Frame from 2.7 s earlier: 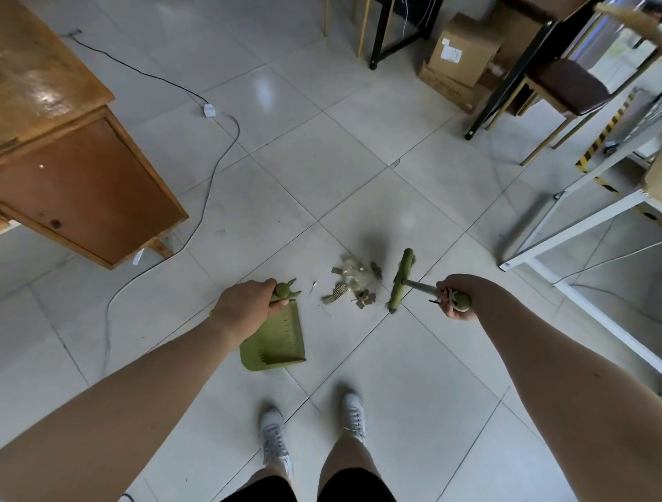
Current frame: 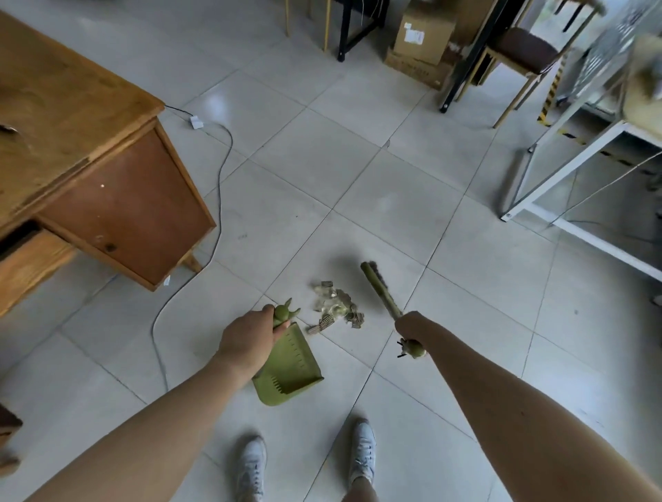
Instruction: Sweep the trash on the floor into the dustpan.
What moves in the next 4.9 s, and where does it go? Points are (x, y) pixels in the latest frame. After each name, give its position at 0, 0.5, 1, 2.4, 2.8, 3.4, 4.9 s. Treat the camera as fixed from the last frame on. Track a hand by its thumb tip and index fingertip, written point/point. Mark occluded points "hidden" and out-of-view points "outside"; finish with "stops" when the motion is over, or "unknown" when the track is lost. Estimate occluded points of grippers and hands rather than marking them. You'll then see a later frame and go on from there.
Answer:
green broom with metal handle: (385, 297) (331, 310) (327, 316) (339, 268) (368, 246) (390, 281) (351, 330)
green long-handled dustpan: (287, 364) (228, 367) (182, 369) (299, 362) (339, 337) (345, 336) (295, 396)
pile of paper and plastic scraps: (335, 306) (295, 306) (273, 320) (360, 285) (370, 285) (367, 291) (326, 340)
left hand: (288, 315)/(272, 318) (231, 325)/(215, 328) (204, 299)/(189, 301) (264, 310)/(249, 326) (321, 293)/(306, 309) (329, 306)/(312, 317) (288, 368)/(275, 375)
right hand: (403, 331)/(396, 331) (335, 335)/(327, 334) (358, 321)/(362, 324) (373, 248)/(385, 250) (407, 248)/(413, 251) (433, 310)/(430, 310) (366, 361)/(364, 364)

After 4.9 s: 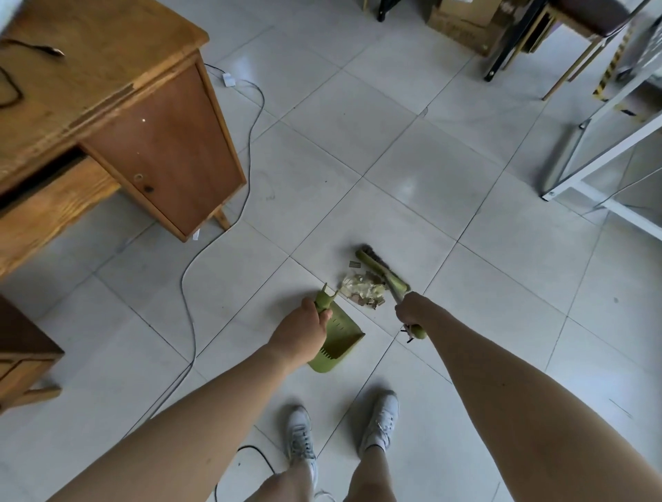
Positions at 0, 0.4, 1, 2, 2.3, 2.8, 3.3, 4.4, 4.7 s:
green broom with metal handle: (390, 281) (372, 297) (383, 345) (389, 421) (387, 449) (400, 427) (374, 465) (333, 445) (274, 463)
green long-handled dustpan: (333, 334) (335, 325) (341, 357) (348, 438) (340, 451) (333, 461) (319, 470) outside outside
pile of paper and plastic scraps: (362, 289) (352, 298) (354, 353) (356, 424) (352, 457) (340, 450) (330, 476) (265, 500) outside
left hand: (327, 306)/(313, 313) (323, 303)/(309, 309) (332, 326)/(316, 332) (338, 415)/(323, 415) (341, 421)/(325, 421) (319, 441)/(304, 442) (319, 451)/(302, 451) (275, 437)/(259, 447) (210, 437)/(197, 428)
right hand: (404, 312)/(401, 315) (398, 338)/(398, 334) (428, 350)/(435, 363) (423, 460)/(421, 466) (450, 478)/(451, 489) (437, 452)/(442, 469) (436, 472)/(441, 478) (399, 453)/(410, 478) (349, 445)/(362, 464)

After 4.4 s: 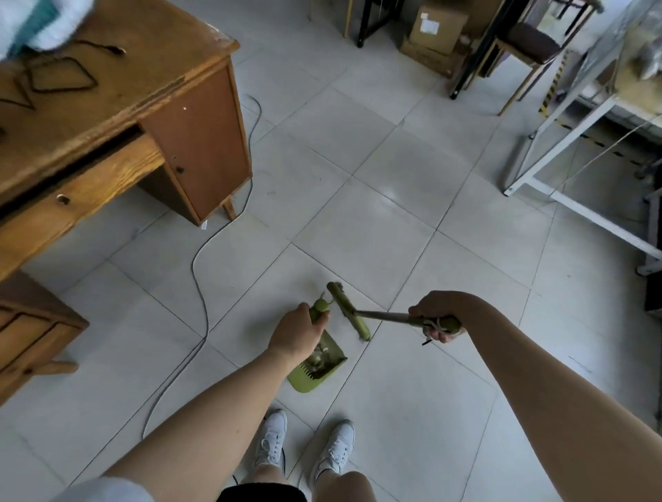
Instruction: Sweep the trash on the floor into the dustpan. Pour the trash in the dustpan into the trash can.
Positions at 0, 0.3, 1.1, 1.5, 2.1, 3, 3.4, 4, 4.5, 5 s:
green broom with metal handle: (367, 315) (333, 311) (236, 399) outside outside hidden hidden hidden outside outside
green long-handled dustpan: (317, 360) (291, 351) (229, 487) outside outside hidden hidden hidden hidden hidden
pile of paper and plastic scraps: (319, 359) (294, 353) (237, 483) outside outside hidden hidden hidden hidden hidden
left hand: (327, 308)/(313, 321) (289, 296)/(274, 298) (161, 451)/(142, 468) outside outside unknown
right hand: (414, 315)/(423, 323) (384, 293)/(395, 297) (246, 344)/(250, 348) outside outside unknown

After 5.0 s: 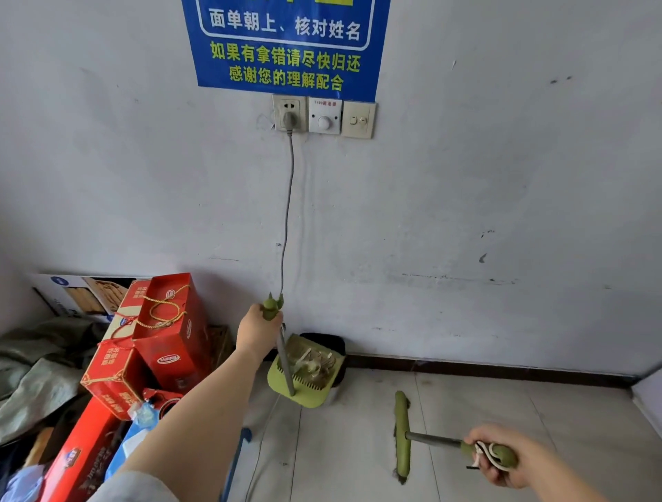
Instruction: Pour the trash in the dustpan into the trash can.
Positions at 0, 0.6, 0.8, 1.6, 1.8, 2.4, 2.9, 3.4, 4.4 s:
green broom with metal handle: (418, 438) (418, 457) (423, 467) (471, 471) (477, 441) (462, 408) (479, 397) (508, 382) (546, 395)
green long-handled dustpan: (303, 371) (297, 362) (297, 363) (320, 357) (324, 356) (339, 349) (364, 332) (394, 320) (428, 323)
pile of paper and plastic scraps: (313, 365) (300, 360) (300, 362) (340, 381) (345, 381) (360, 381) (383, 369) (412, 358) (439, 358)
left hand: (278, 313)/(273, 315) (296, 317)/(285, 313) (297, 318)/(290, 312) (350, 325)/(352, 319) (354, 333)/(359, 328) (367, 337)/(372, 332) (398, 325)/(403, 319) (425, 314)/(429, 308) (435, 334)/(437, 328)
right hand: (470, 448)/(478, 457) (475, 477)/(483, 487) (481, 487)/(491, 499) (525, 487)/(538, 498) (522, 450)/(539, 459) (499, 415)/(502, 418) (514, 401)/(521, 404) (539, 391)/(542, 394) (573, 402)/(575, 407)

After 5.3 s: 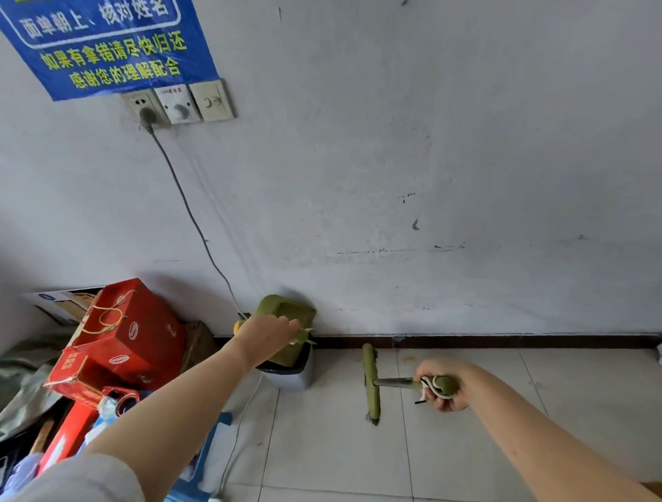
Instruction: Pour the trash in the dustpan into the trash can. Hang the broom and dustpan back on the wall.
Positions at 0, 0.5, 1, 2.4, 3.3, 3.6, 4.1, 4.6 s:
green broom with metal handle: (386, 383) (356, 346) (350, 326) (342, 271) (337, 199) (352, 191) (356, 198) (342, 176)
green long-handled dustpan: (283, 325) (287, 351) (328, 390) (297, 360) (336, 274) (350, 270) (324, 292) (342, 270)
left hand: (272, 327)/(285, 320) (276, 302)/(257, 292) (310, 281)/(277, 268) (340, 173)/(303, 189) (331, 130)/(327, 143) (356, 107)/(322, 152) (374, 76)/(333, 117) (323, 57)/(305, 113)
right hand: (422, 385)/(423, 390) (369, 315)/(371, 317) (325, 174)/(333, 211) (328, 30)/(306, 129) (313, 225)/(317, 223) (328, 215)/(327, 218) (337, 178)/(326, 188) (331, 161)/(324, 177)

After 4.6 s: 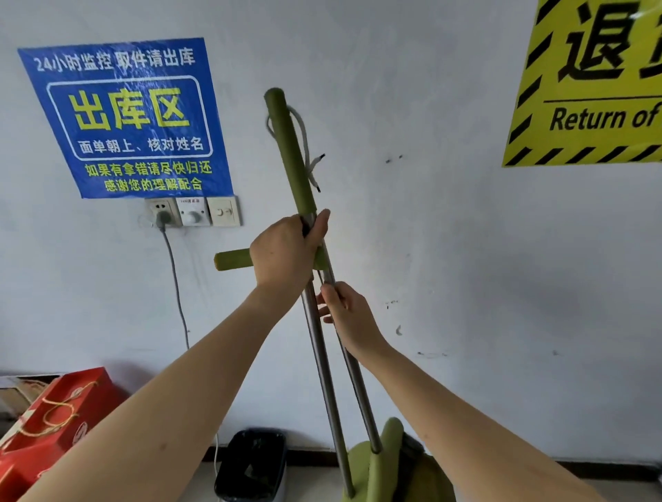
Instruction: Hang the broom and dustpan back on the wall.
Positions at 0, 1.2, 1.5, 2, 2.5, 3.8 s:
green broom with metal handle: (333, 300) (352, 289) (343, 300) (367, 277) (399, 253) (385, 238)
green long-handled dustpan: (328, 393) (333, 318) (329, 315) (354, 296) (388, 272) (374, 247)
left hand: (324, 213)/(306, 249) (371, 277)/(345, 287) (369, 280)/(346, 284) (386, 266)/(369, 271) (410, 251)/(393, 255) (379, 166)/(381, 165)
right hand: (324, 285)/(317, 297) (393, 141)/(391, 142) (389, 152)/(386, 155) (399, 149)/(400, 147) (405, 140)/(402, 136) (408, 153)/(409, 152)

